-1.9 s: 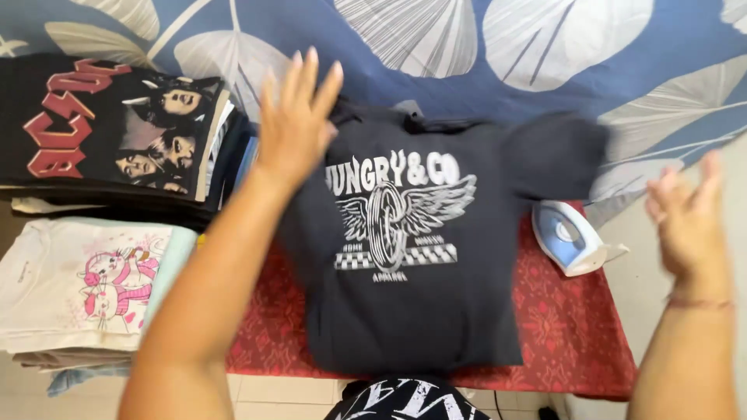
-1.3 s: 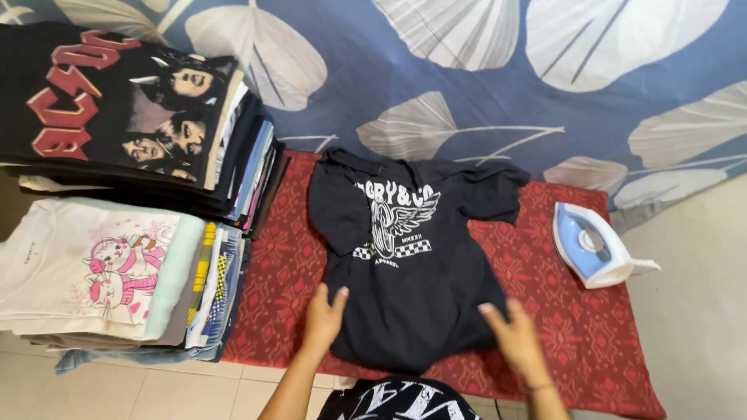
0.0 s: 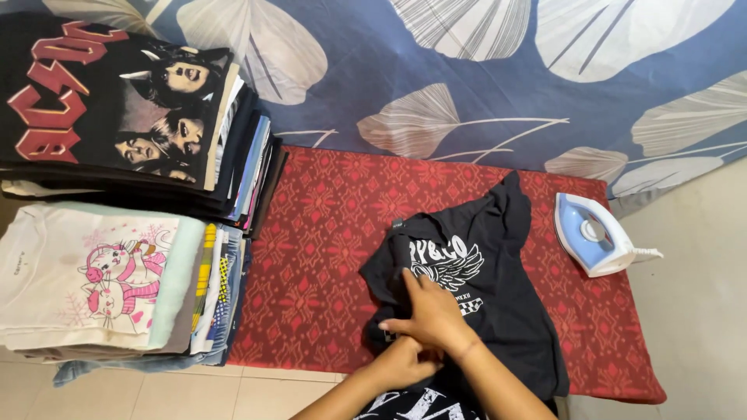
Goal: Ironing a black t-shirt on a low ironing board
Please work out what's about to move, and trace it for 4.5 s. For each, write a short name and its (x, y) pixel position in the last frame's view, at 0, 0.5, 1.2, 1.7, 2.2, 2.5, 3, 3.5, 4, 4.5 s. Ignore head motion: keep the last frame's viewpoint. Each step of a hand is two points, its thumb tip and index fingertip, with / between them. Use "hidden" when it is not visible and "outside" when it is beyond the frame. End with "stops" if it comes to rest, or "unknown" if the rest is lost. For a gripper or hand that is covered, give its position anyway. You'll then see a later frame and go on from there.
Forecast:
black t-shirt with white logo: (469, 292) (472, 291) (481, 295) (426, 354) outside outside outside outside outside (466, 286)
left hand: (433, 366)/(439, 360) (374, 250)/(377, 248) (444, 231)/(446, 230) (343, 381)/(352, 373) (306, 415)/(314, 398) outside/(327, 411) outside outside outside (270, 161)/(257, 148)
right hand: (389, 323)/(407, 274) (411, 330)/(407, 314) (412, 358)/(414, 340) outside/(471, 412) outside outside outside outside unknown

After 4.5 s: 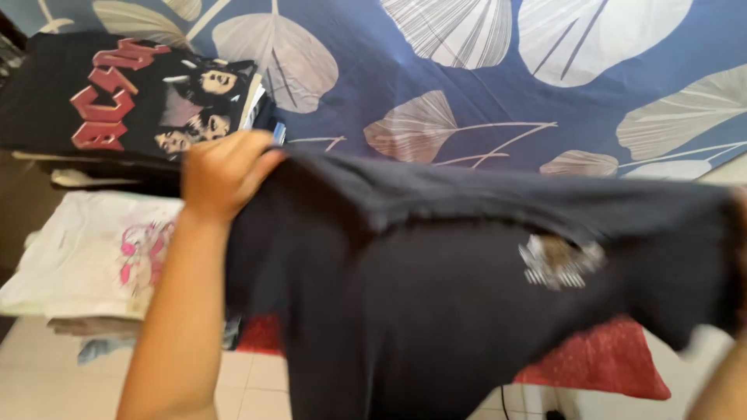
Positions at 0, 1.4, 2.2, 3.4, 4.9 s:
black t-shirt with white logo: (449, 274) (420, 303) (416, 286) (412, 246) (416, 254)
left hand: (282, 155)/(273, 144) (308, 339)/(307, 341) (387, 343)/(399, 320) (366, 209)/(365, 187) (341, 202)/(335, 198)
right hand: (724, 196)/(725, 193) (544, 389)/(543, 384) (441, 341)/(441, 324) (454, 240)/(449, 217) (509, 214)/(514, 211)

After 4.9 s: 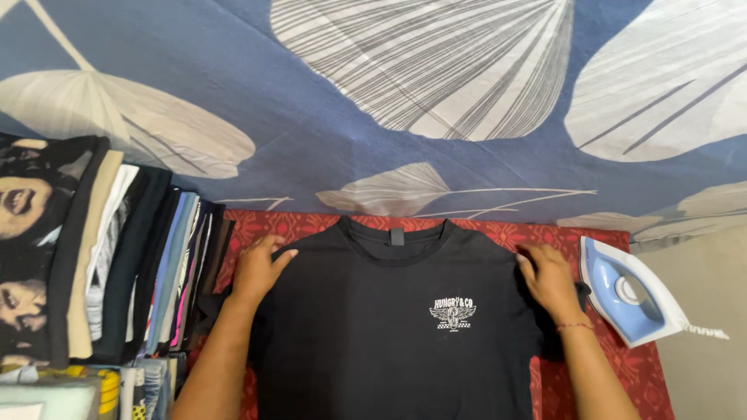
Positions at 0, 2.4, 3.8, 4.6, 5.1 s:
black t-shirt with white logo: (394, 327) outside (380, 351) (387, 367) (395, 377)
left hand: (290, 253)/(282, 243) outside (232, 409)/(226, 413) (217, 419)/(206, 412) outside
right hand: (519, 259)/(526, 252) outside (255, 262)/(242, 252) (493, 398)/(506, 371) outside

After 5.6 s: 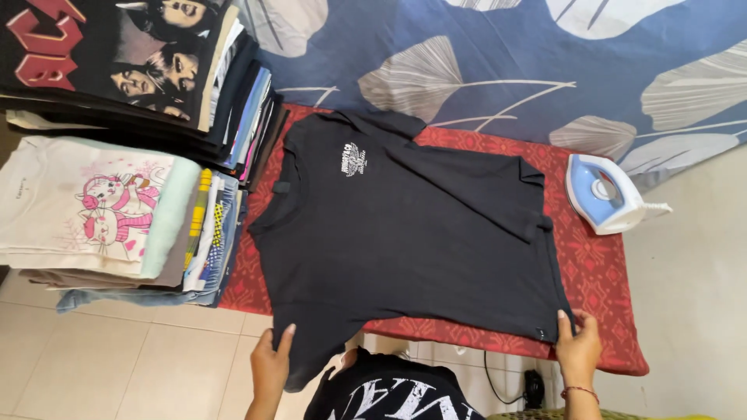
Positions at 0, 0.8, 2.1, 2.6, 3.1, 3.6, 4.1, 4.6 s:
black t-shirt with white logo: (409, 239) (405, 229) (415, 224) (416, 207) (406, 217) (407, 220) (408, 207) (410, 208)
left hand: (291, 333)/(286, 339) (271, 260)/(248, 249) (347, 127)/(343, 114) (342, 119)/(332, 103) (387, 150)/(395, 145) (397, 142)/(402, 130) (398, 133)/(401, 129) (401, 156)/(407, 139)
right hand: (562, 317)/(572, 316) (555, 296)/(567, 312) (535, 157)/(537, 162) (532, 135)/(544, 126) (520, 158)/(533, 147) (520, 164)/(532, 161) (532, 143)/(542, 140) (496, 165)/(510, 147)

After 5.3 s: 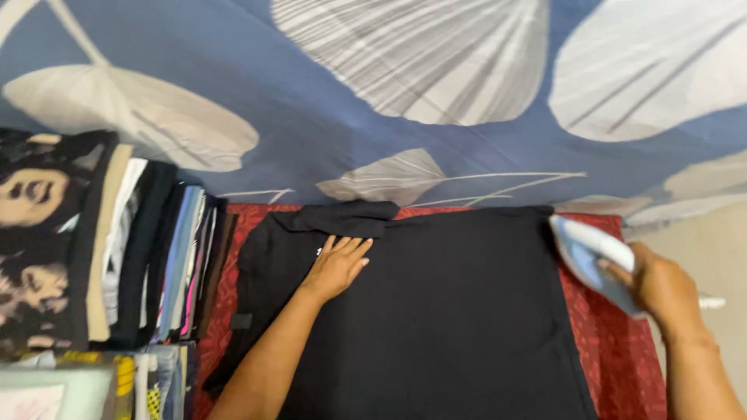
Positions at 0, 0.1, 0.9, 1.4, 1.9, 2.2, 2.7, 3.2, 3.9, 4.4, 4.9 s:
blue and white iron: (601, 264) (537, 282) (314, 241) (274, 252) (272, 259) (265, 266) (259, 249) (253, 275) (392, 258) (361, 259) (551, 265)
left hand: (364, 260)/(364, 236) (344, 253)/(347, 236) (259, 248)/(259, 207) (241, 260)/(231, 250) (234, 256)/(227, 253) (235, 257)/(225, 254) (223, 263)/(223, 264) (214, 263)/(220, 260) (220, 256)/(222, 253) (304, 265)/(291, 238) (319, 264)/(301, 237)
right hand: (599, 266)/(619, 262) (543, 285)/(570, 275) (304, 244)/(329, 229) (261, 248)/(291, 235) (259, 248)/(285, 233) (254, 253)/(282, 238) (246, 249)/(273, 234) (243, 278)/(267, 256) (374, 252)/(405, 246) (360, 257)/(379, 246) (546, 247)/(569, 258)

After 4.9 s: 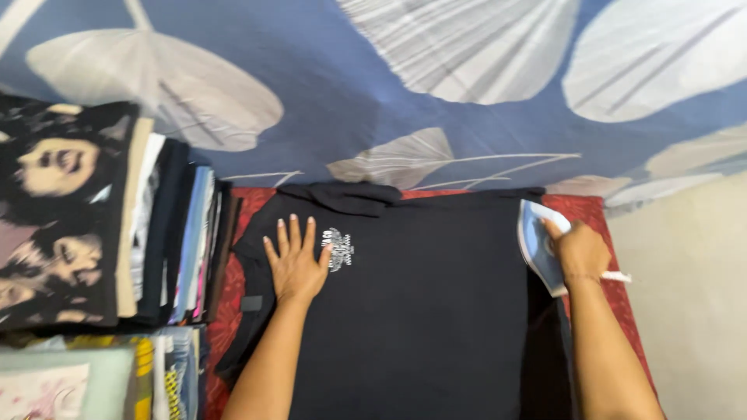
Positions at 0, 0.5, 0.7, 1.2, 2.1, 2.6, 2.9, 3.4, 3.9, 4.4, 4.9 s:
blue and white iron: (546, 245) (535, 236) (483, 277) (454, 270) (396, 228) (466, 306) (538, 247) (529, 238) (497, 239) (538, 253) (469, 372)
right hand: (541, 228)/(561, 238) (531, 217)/(553, 230) (484, 258)/(511, 262) (448, 260)/(476, 256) (383, 230)/(409, 219) (463, 303)/(491, 300) (534, 225)/(558, 235) (523, 215)/(547, 227) (492, 223)/(515, 231) (533, 233)/(554, 241) (456, 369)/(482, 359)

